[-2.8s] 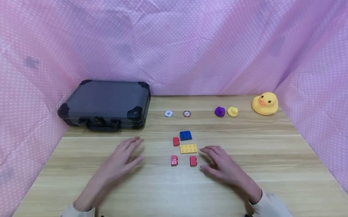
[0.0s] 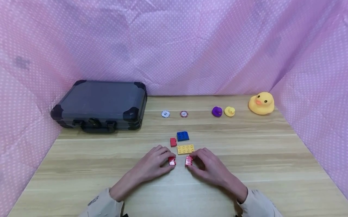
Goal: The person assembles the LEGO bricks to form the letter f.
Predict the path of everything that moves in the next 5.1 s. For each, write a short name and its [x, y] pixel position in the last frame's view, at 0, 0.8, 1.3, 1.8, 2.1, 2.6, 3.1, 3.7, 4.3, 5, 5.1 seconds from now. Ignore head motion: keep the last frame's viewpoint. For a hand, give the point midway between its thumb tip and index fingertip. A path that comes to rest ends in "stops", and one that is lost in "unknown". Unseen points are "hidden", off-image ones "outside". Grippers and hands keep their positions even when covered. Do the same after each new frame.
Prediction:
small red LEGO brick: [189, 161] [189, 160] [189, 159] [187, 160] [187, 159] [184, 159] [181, 158] [179, 157] stops
right hand: [188, 164] [188, 162] [188, 162] [186, 162] [185, 162] [183, 162] [178, 162] [176, 161] stops

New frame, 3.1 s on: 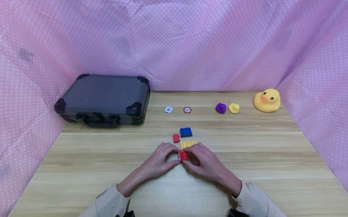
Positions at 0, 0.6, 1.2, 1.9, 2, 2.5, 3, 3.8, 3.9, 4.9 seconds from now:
flat yellow LEGO plate: [189, 145] [189, 145] [189, 145] [189, 145] [189, 145] [189, 145] [189, 145] [189, 149] [189, 149] [182, 153]
right hand: [182, 159] [180, 158] [178, 158] [178, 158] [178, 157] [178, 158] [178, 158] [189, 149] [189, 149] [185, 154]

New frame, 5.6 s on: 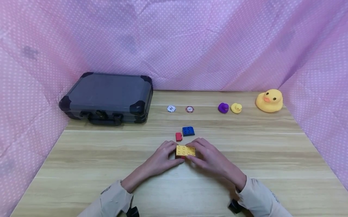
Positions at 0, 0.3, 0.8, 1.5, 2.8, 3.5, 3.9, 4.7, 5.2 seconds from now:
right hand: [185, 154] [185, 154] [185, 154] [185, 154] [184, 138] [181, 138] [179, 138] [181, 139] [183, 138]

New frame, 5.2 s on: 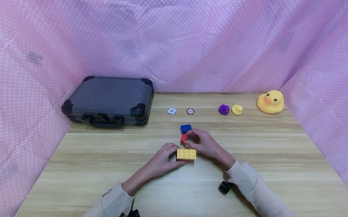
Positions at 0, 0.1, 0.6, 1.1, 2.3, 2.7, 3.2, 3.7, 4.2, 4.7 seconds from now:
small red LEGO brick: [184, 139] [184, 139] [189, 138] [190, 143] [185, 152] stops
right hand: [184, 141] [185, 141] [191, 140] [192, 146] [183, 155] [183, 154] [182, 155] [182, 155] [182, 155] [184, 147]

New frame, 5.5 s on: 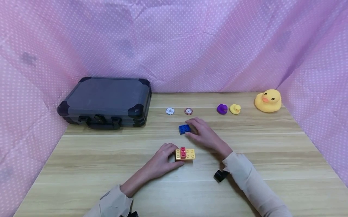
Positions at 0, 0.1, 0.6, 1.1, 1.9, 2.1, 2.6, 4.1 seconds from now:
curved blue LEGO brick: [185, 129] [185, 129] [185, 129] [187, 130] [188, 142] [188, 147] [187, 149] [186, 149]
right hand: [184, 129] [184, 128] [184, 130] [186, 131] [188, 145] [187, 149] [187, 153] [186, 153]

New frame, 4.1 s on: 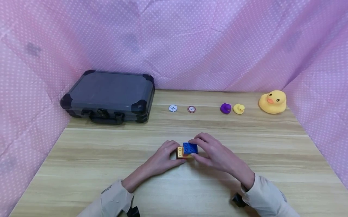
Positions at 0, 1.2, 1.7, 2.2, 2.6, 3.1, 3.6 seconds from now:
small red LEGO brick: hidden hidden [184, 158] [184, 156] [184, 152] [185, 149] [184, 148]
small red LEGO brick: hidden [185, 159] [184, 157] [185, 152] [185, 147] [185, 143] [185, 142]
flat yellow LEGO plate: [186, 154] [187, 154] [187, 152] [187, 145] [188, 141] [188, 138] [187, 137]
small red LEGO brick: hidden hidden [185, 152] [185, 143] [186, 137] [185, 134] [185, 133]
curved blue LEGO brick: [190, 148] [190, 148] [189, 145] [190, 137] [190, 132] stops
left hand: [184, 157] [179, 152] [178, 153] [178, 145] [179, 140] [179, 137] [178, 136]
right hand: [189, 152] [194, 156] [193, 154] [192, 148] [192, 143] stops

